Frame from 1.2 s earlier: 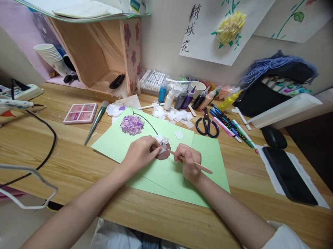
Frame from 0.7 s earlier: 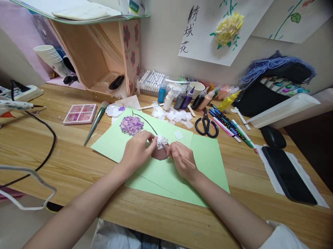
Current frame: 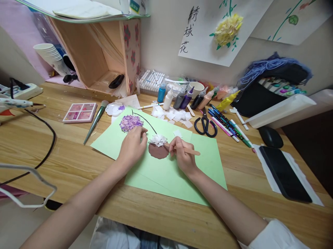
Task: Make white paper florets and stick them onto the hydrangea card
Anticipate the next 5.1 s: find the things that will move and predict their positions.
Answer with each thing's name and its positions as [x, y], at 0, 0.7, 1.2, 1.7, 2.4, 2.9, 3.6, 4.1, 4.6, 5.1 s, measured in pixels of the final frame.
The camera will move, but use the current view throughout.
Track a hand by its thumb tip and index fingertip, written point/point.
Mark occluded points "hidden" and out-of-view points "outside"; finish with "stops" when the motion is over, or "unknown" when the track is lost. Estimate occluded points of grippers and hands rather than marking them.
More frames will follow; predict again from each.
wooden craft stick: [185, 149] [183, 144] [191, 143] [190, 145] [184, 152] [171, 156] [174, 160] [170, 157] [172, 148] [170, 151]
small white paper square: [177, 133] [177, 135] [177, 136] [172, 137] [145, 151] [148, 148] [152, 145] [152, 144] [153, 142] [153, 142]
left hand: [145, 134]/[148, 133] [145, 135]/[148, 134] [144, 134]/[148, 133] [153, 137]/[157, 135] [145, 150]/[143, 151] [148, 149]/[146, 149] [151, 142]/[149, 143] stops
right hand: [177, 138]/[170, 152] [176, 133]/[170, 149] [180, 133]/[180, 136] [174, 138]/[180, 138] [177, 140]/[167, 143] [162, 149]/[160, 155] [166, 151]/[161, 157] [161, 150]/[159, 156] [166, 139]/[163, 149] [163, 143]/[162, 153]

